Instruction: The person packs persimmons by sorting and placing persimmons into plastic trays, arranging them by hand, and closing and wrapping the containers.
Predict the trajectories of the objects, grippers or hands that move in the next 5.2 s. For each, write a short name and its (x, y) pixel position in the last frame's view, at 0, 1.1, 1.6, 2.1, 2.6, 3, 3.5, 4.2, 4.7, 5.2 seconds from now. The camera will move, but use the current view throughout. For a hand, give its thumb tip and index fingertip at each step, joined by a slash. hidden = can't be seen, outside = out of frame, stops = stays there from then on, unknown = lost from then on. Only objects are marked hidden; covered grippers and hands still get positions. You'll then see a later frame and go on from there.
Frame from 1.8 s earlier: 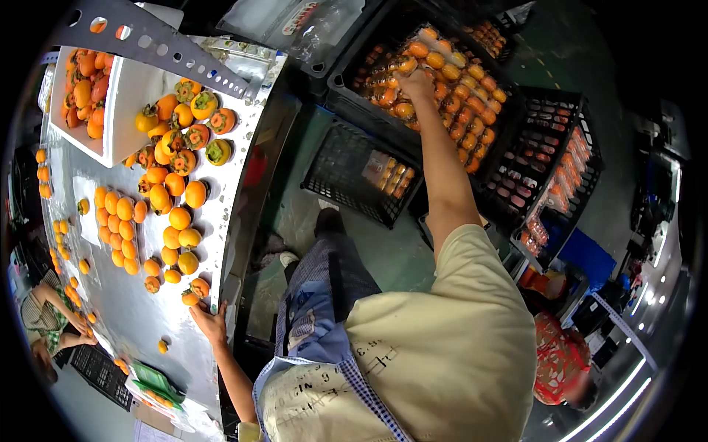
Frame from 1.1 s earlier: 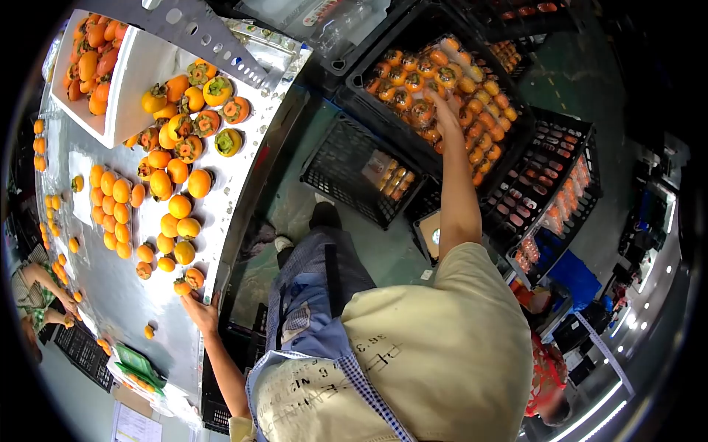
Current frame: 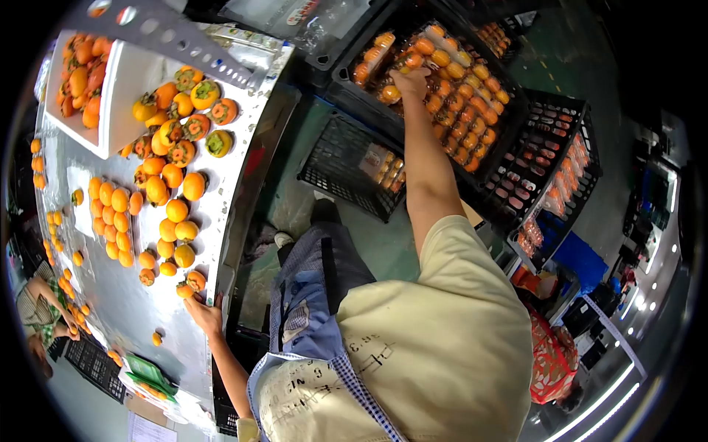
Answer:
clear labelled clamshell of persimmons: (405, 73) (217, 331) (197, 391) (176, 402) (175, 361) (172, 369) (171, 371) (169, 371) (167, 367) (165, 363)
left hand: (219, 295)/(198, 294) (208, 378)/(193, 346) (210, 402)/(200, 392) (192, 405)/(183, 410) (189, 381)/(188, 379) (186, 378)/(185, 372) (188, 381)/(187, 375) (182, 376)/(179, 369) (179, 370)/(178, 367) (181, 364)/(180, 362)
right hand: (390, 73)/(431, 72) (254, 357)/(232, 308) (190, 396)/(183, 383) (180, 405)/(178, 393) (164, 358)/(158, 348) (189, 384)/(181, 384) (188, 383)/(184, 382) (180, 381)/(171, 381) stops

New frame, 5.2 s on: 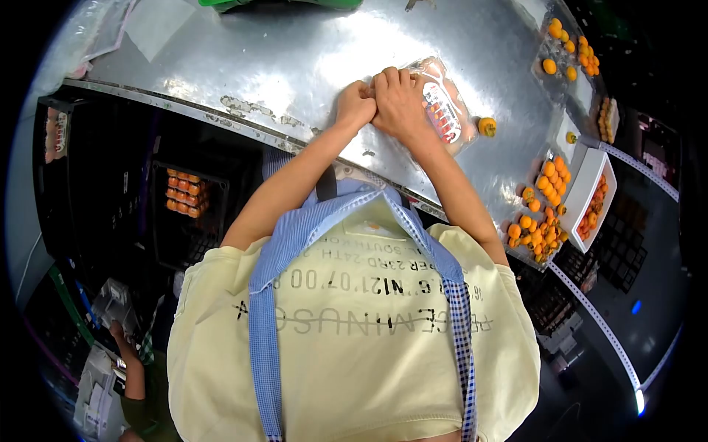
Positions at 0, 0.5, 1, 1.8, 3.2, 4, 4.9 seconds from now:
clear labelled clamshell of persimmons: (434, 108) (418, 111) (421, 104) (421, 109) (422, 115) (411, 117) (417, 117)
yellow persimmon with green calyx: (487, 127) (487, 127) (487, 127) (487, 127) (487, 127) (498, 94) (471, 85)
white foam liner sheet: (441, 106) (449, 117) (424, 101) (430, 108) (468, 63) (464, 73) (452, 72)
left hand: (371, 101)/(371, 96) (374, 102)/(371, 94) (374, 100)/(362, 94) (427, 150)/(421, 145) (458, 65)/(462, 52) (457, 81)/(468, 79) (381, 88)/(380, 88)
right hand: (373, 99)/(380, 86) (443, 90)/(446, 66) (414, 130)/(441, 107) (417, 173)/(431, 158) (433, 178)/(428, 175) (487, 97)/(505, 90) (448, 151)/(461, 139)

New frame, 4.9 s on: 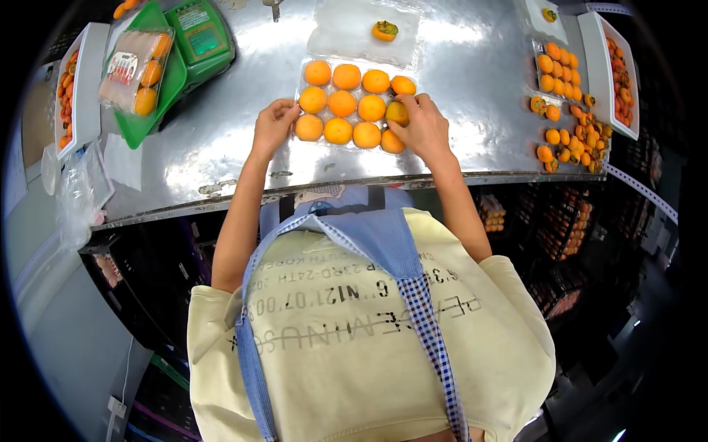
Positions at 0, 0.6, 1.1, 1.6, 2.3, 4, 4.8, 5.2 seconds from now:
clear labelled clamshell of persimmons: (352, 105) (353, 122) stops
clear labelled clamshell of persimmons: (135, 72) (135, 72) (135, 72) (135, 72) (135, 72) (145, 69) stops
greenish-yellow persimmon: (397, 113) (480, 114) (584, 168) (590, 154) hidden hidden hidden hidden
small yellow-orange persimmon: hidden hidden hidden hidden hidden (79, 104) (148, 44) (132, 79)
white foam liner sheet: (125, 70) (125, 70) (125, 70) (125, 70) (125, 70) (136, 18) (142, 7) outside
left hand: (296, 107)/(299, 106) (294, 127)/(293, 122) (296, 127)/(295, 123) (292, 129)/(291, 124) (299, 131)/(300, 127) (84, 36)/(83, 36) (94, 14)/(91, 13) (105, 2)/outside
right hand: (394, 122)/(401, 100) (494, 118)/(478, 101) (586, 164)/(590, 173) (569, 147)/(589, 156) (513, 99)/(522, 91) (73, 81)/(63, 84) (150, 43)/(149, 35) (124, 99)/(134, 68)

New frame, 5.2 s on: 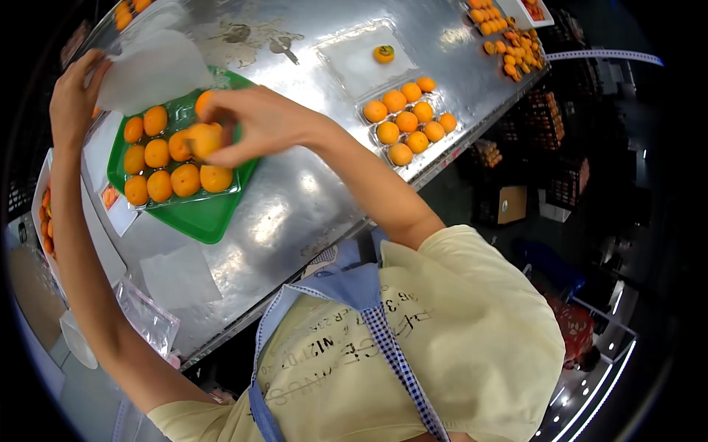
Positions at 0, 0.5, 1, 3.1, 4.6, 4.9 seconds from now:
clear labelled clamshell of persimmons: (177, 152) (165, 154) (162, 154) (191, 133) (203, 130) (191, 133)
small yellow-orange persimmon: (206, 140) (446, 105) hidden hidden hidden hidden
white foam liner sheet: (153, 71) (135, 86) (133, 85) (184, 64) (203, 119) (198, 87)
left hand: (102, 66)/(101, 55) (90, 80)/(87, 66) (88, 83)/(85, 69) (92, 139)/(92, 136) (139, 192)/(122, 190) (102, 151)/(99, 153)
right hand: (222, 157)/(214, 120) (440, 110)/(455, 103) (415, 110)/(417, 94) (173, 177)/(164, 162) (214, 171)/(212, 162) (196, 172)/(182, 149)

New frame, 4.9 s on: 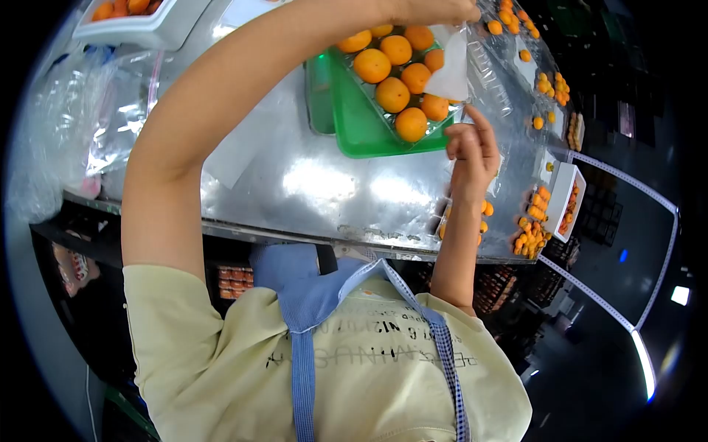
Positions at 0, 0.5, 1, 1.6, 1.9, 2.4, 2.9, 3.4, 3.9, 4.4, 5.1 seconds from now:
clear labelled clamshell of persimmons: (404, 72) (393, 66) (390, 66) (403, 72) (398, 68) (381, 60) (375, 53) (375, 54) (392, 63) (386, 70) (398, 71)
orange persimmon: (399, 12) (399, 12) (400, 8) (453, 108) (455, 176) (480, 203) stops
round yellow-orange persimmon: hidden hidden hidden (468, 238) (468, 238) (468, 238) (468, 238) (468, 238) (491, 225) (425, 30) hidden
white foam liner sheet: (451, 69) (486, 48) (483, 54) (475, 46) (454, 36) (430, 11) (428, 5) (429, 9) (448, 30) (488, 48) (467, 48)
left hand: (455, 16)/(451, 11) (489, 7)/outside (483, 8)/(483, 2) (492, 11)/(496, 6) outside outside outside outside outside (484, 14)/(481, 3) (442, 18)/(465, 11)
right hand: (467, 133)/(465, 106) (431, 36)/(436, 24) (397, 14)/outside (464, 122)/(457, 90) (452, 186)/(463, 169) (475, 203)/(486, 205) (482, 244)/(483, 244) (465, 244)/(478, 242) (505, 238)/(495, 215) (427, 42)/(441, 33) (395, 51)/(405, 36)

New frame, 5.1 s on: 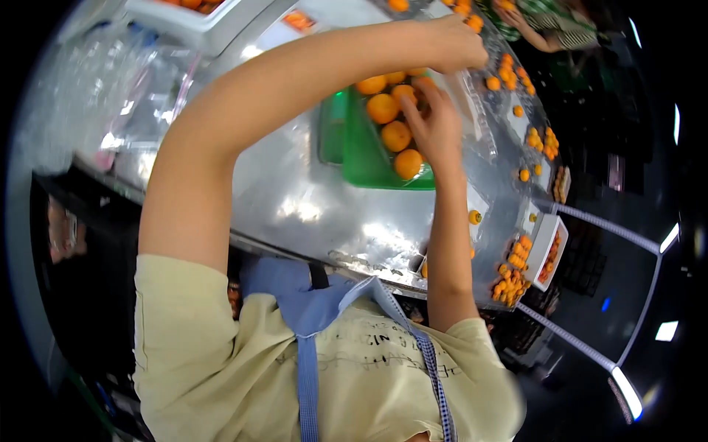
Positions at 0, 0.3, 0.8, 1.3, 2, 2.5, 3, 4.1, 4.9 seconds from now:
clear labelled clamshell of persimmons: (404, 116) (405, 111) (405, 111) (405, 111) (414, 123) (404, 252) (407, 253) (414, 264) (412, 262)
white foam liner sheet: (465, 102) (414, 98) (414, 98) (414, 98) (426, 113) (411, 252) (418, 255) (427, 242) (412, 255)
left hand: (447, 74)/(467, 70) (424, 78)/(442, 51) (405, 25)/(411, 13) (409, 33)/(401, 24) (417, 93)/(397, 66) (388, 261)/(377, 226) (389, 287)/(405, 244) (439, 215)/(429, 206) (433, 214)/(427, 205)
right hand: (406, 99)/(416, 87) (408, 207)/(407, 201) (443, 206)/(440, 202) (449, 203)/(445, 199) (455, 166)/(442, 166) (439, 267)/(432, 258) (438, 263)/(436, 253) (434, 254)/(433, 253) (411, 273)/(414, 268)

